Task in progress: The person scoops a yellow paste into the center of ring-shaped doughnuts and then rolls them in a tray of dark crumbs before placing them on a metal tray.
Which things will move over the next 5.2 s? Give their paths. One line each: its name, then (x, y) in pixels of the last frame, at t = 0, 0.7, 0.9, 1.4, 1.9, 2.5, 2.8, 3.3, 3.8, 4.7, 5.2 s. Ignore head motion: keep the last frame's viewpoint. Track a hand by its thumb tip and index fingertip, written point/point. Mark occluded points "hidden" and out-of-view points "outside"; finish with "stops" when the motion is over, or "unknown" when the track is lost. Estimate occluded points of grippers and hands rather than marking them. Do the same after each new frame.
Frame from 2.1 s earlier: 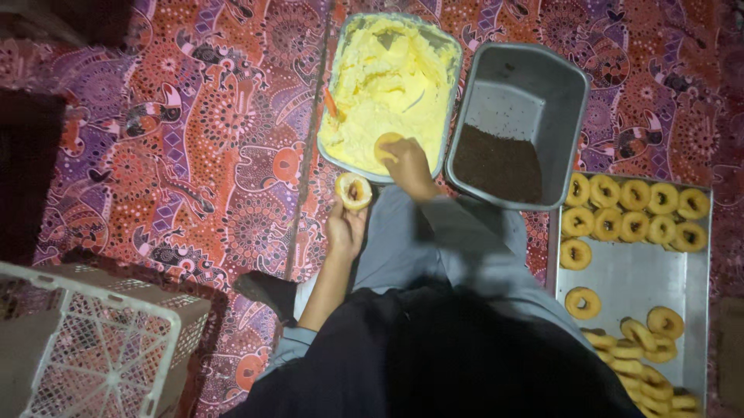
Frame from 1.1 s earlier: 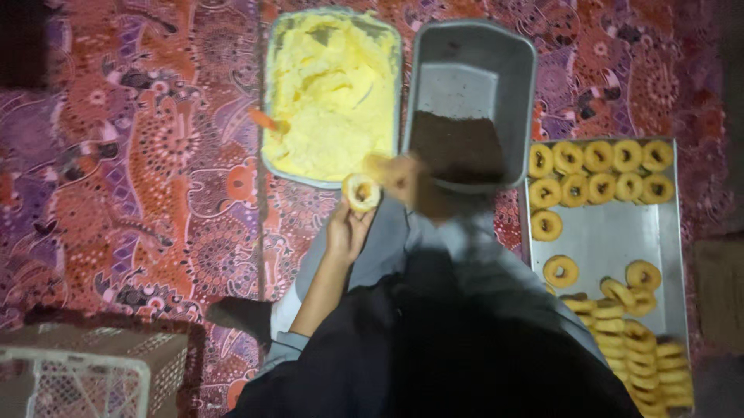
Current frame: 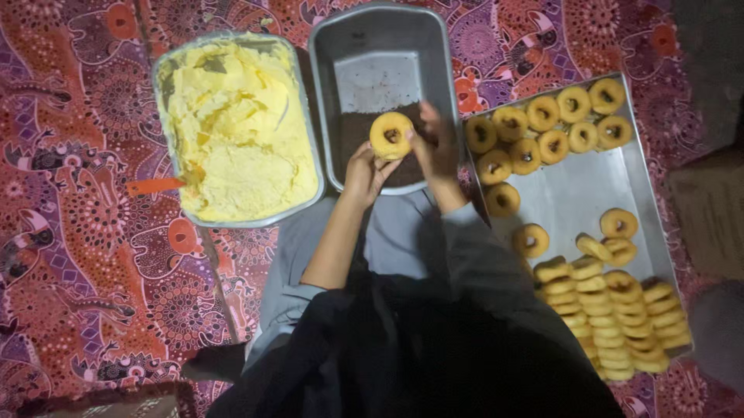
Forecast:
golden ring doughnut: (392, 134) (527, 190) (522, 185) stops
golden ring doughnut: (594, 248) (594, 248) (594, 248) (592, 232) (555, 211) (281, 272) (238, 260) (228, 244) (231, 241) (240, 241) (336, 188)
golden ring doughnut: (618, 224) (618, 224) (618, 224) (632, 230) (571, 207) (280, 245) (235, 182) (236, 187) (236, 185) (235, 228) (378, 145)
left hand: (373, 147)/(386, 139) (337, 235)/(322, 213) (336, 234)/(316, 209) (341, 232)/(316, 205) (340, 229)/(321, 212) (268, 240)/(273, 231) (221, 251)/(241, 239) (217, 245)/(231, 225) (219, 244)/(229, 224) (229, 234)/(237, 214) (328, 187)/(334, 188)
right hand: (409, 127)/(422, 101) (530, 186)/(532, 180) (533, 206)/(539, 203) (588, 228)/(606, 221) (550, 195)/(572, 191) (294, 264)/(279, 235) (248, 186)/(237, 179) (246, 197)/(236, 192) (241, 195)/(230, 187) (259, 225)/(246, 213) (368, 157)/(368, 151)

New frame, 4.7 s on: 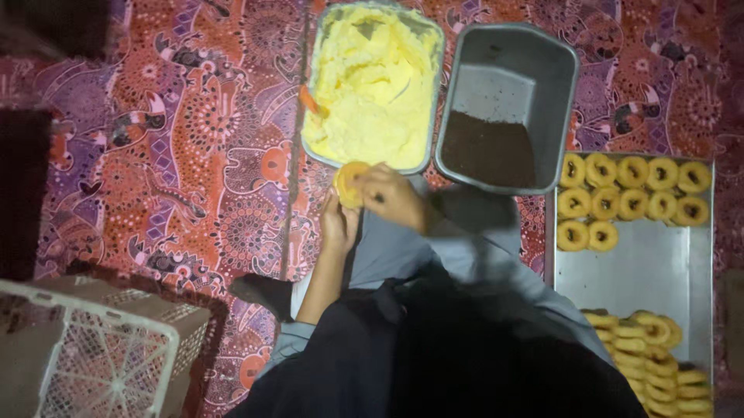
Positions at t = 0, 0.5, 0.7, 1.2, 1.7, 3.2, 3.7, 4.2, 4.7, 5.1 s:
golden ring doughnut: (348, 195) (442, 180) (481, 152) (487, 161) (595, 199) hidden hidden hidden hidden hidden
golden ring doughnut: (353, 181) (489, 157) (502, 161) (494, 147) (592, 194) (625, 237) stops
golden ring doughnut: hidden hidden hidden hidden hidden hidden (559, 277) (390, 207) (328, 199) (331, 193)
golden ring doughnut: hidden hidden hidden hidden hidden (612, 344) (574, 281) (411, 204) (354, 153) (364, 142)
left hand: (332, 188)/(343, 174) (427, 179)/(430, 183) (469, 167)/(468, 161) (470, 153)/(482, 148) (476, 171)/(477, 156) (426, 219)/(421, 188) (457, 233)/(458, 221) (375, 198)/(391, 194) (306, 192)/(326, 183) (310, 195)/(324, 181)
right hand: (369, 187)/(364, 172) (473, 165)/(474, 160) (505, 164)/(504, 158) (509, 156)/(510, 149) (579, 203)/(586, 193) (609, 338)/(631, 351) (560, 283)/(573, 274) (417, 224)/(414, 196) (347, 172)/(347, 155) (354, 160)/(352, 146)

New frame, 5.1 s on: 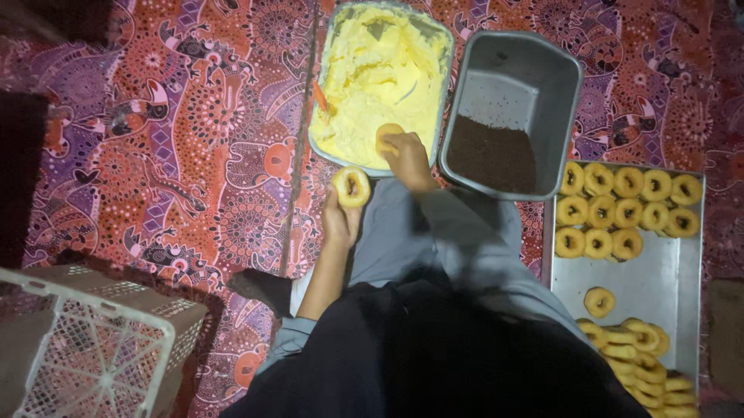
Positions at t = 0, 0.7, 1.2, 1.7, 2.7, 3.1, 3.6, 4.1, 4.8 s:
golden ring doughnut: (350, 187) (352, 188) (361, 187) (473, 173) (516, 166) (657, 278) hidden hidden hidden
golden ring doughnut: (389, 139) (357, 166) (400, 172) (503, 184) (511, 155) (651, 270) (654, 260) (653, 249) (653, 249)
golden ring doughnut: (599, 302) (599, 302) (599, 302) (599, 302) (599, 302) (599, 302) (599, 302) (646, 324) (555, 266)
left hand: (328, 188)/(344, 175) (339, 191)/(346, 176) (349, 191)/(356, 174) (471, 173)/(467, 174) (506, 163)/(515, 160) (525, 268)/(532, 251) (528, 271)/(532, 261) (534, 273)/(539, 264) (528, 252)/(531, 241)
right hand: (377, 156)/(377, 142) (371, 182)/(369, 167) (399, 198)/(400, 179) (508, 180)/(510, 170) (548, 171)/(541, 161) (670, 279)/(664, 271) (686, 265)/(673, 272) (634, 319)/(642, 323) (548, 273)/(558, 261)

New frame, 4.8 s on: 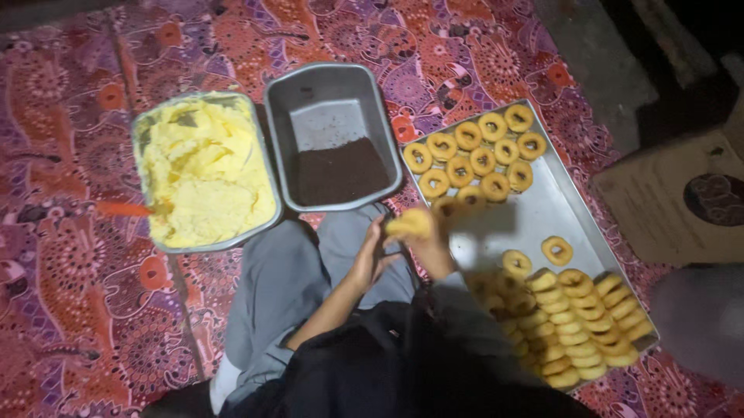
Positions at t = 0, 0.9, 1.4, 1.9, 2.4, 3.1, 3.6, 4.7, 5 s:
golden ring doughnut: (401, 228) (198, 273) (199, 269) (199, 260) (202, 258) (210, 248) (230, 240) (313, 163) (323, 160)
golden ring doughnut: (416, 221) (206, 252) (196, 254) (194, 239) (200, 218) (224, 227) (252, 193) (337, 150) (331, 151)
left hand: (376, 229)/(381, 218) (176, 264)/(195, 242) (182, 270)/(195, 248) (181, 267)/(193, 246) (187, 264)/(197, 246) (200, 252)/(209, 233) (213, 244)/(229, 227) (303, 168)/(314, 157) (317, 164)/(327, 152)
right hand: (408, 236)/(407, 222) (200, 272)/(187, 260) (198, 253)/(183, 246) (201, 246)/(184, 235) (201, 238)/(187, 226) (217, 232)/(211, 216) (239, 220)/(226, 205) (340, 152)/(337, 142) (336, 148)/(337, 131)

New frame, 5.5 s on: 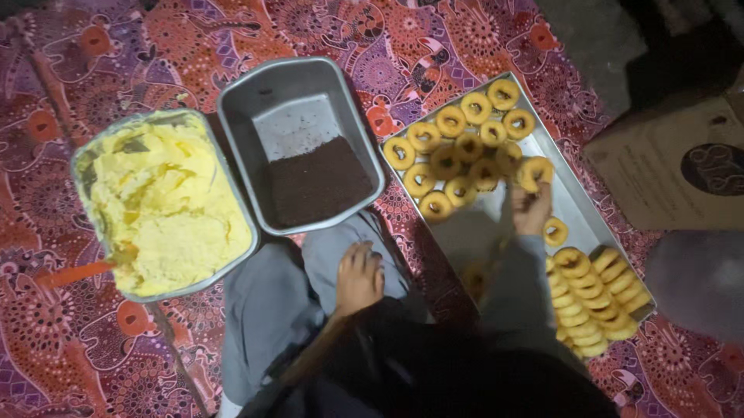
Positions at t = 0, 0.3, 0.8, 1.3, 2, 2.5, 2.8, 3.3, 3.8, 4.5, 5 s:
golden ring doughnut: (531, 182) (548, 182) hidden hidden hidden hidden hidden hidden hidden hidden hidden
golden ring doughnut: (535, 173) (554, 175) (532, 152) stops
golden ring doughnut: hidden hidden hidden (518, 257) (313, 266) (205, 327) (194, 333) (216, 311) (209, 318) (188, 296) (181, 303)
golden ring doughnut: (553, 231) (548, 236) (538, 244) (529, 252) (332, 249) (262, 259) (223, 292) (238, 282) (203, 294) (196, 235) (217, 235)
left hand: (379, 263)/(376, 253) (387, 260)/(386, 255) (388, 259)/(387, 255) (386, 273)/(387, 268) (307, 266)/(307, 245) (173, 319)/(206, 286) (158, 329)/(196, 285) (204, 298)/(204, 277) (188, 314)/(200, 294) (175, 311)/(180, 290) (163, 309)/(172, 292)
right hand: (541, 178)/(535, 168) (564, 169)/(558, 164) (558, 179)/(561, 189) (504, 250)/(507, 239) (320, 274)/(318, 238) (275, 268)/(253, 247) (235, 306)/(207, 286) (232, 287)/(225, 277) (206, 306)/(186, 303) (190, 260)/(176, 255) (208, 243)/(201, 232)

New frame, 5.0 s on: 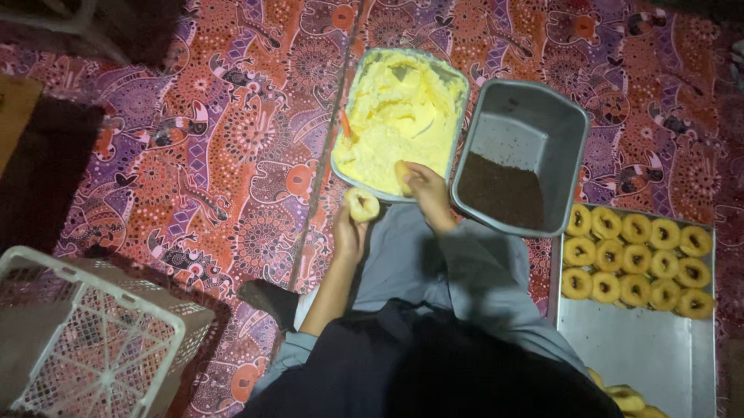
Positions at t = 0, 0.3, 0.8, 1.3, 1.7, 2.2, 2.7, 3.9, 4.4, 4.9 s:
golden ring doughnut: (362, 204) (373, 188) (418, 192) (392, 201) (393, 214) (415, 218) (488, 186) (576, 318) hidden hidden
golden ring doughnut: (405, 176) (406, 193) (422, 205) (431, 195) (406, 208) (433, 208) (521, 189) (586, 313) (561, 312) (561, 312)
left hand: (344, 199)/(356, 192) (379, 204)/(371, 195) (409, 205)/(405, 196) (369, 189)/(392, 184) (380, 198)/(399, 191) (406, 206)/(420, 199) (486, 194)/(485, 188) (446, 212)/(445, 206) (435, 234)/(435, 231) (439, 237)/(438, 235)
right hand: (407, 177)/(405, 166) (421, 191)/(410, 182) (436, 196)/(425, 186) (431, 213)/(433, 193) (417, 225)/(414, 206) (440, 224)/(438, 210) (530, 196)/(524, 190) (590, 314)/(590, 308) (566, 333)/(567, 339) (550, 351)/(553, 345)

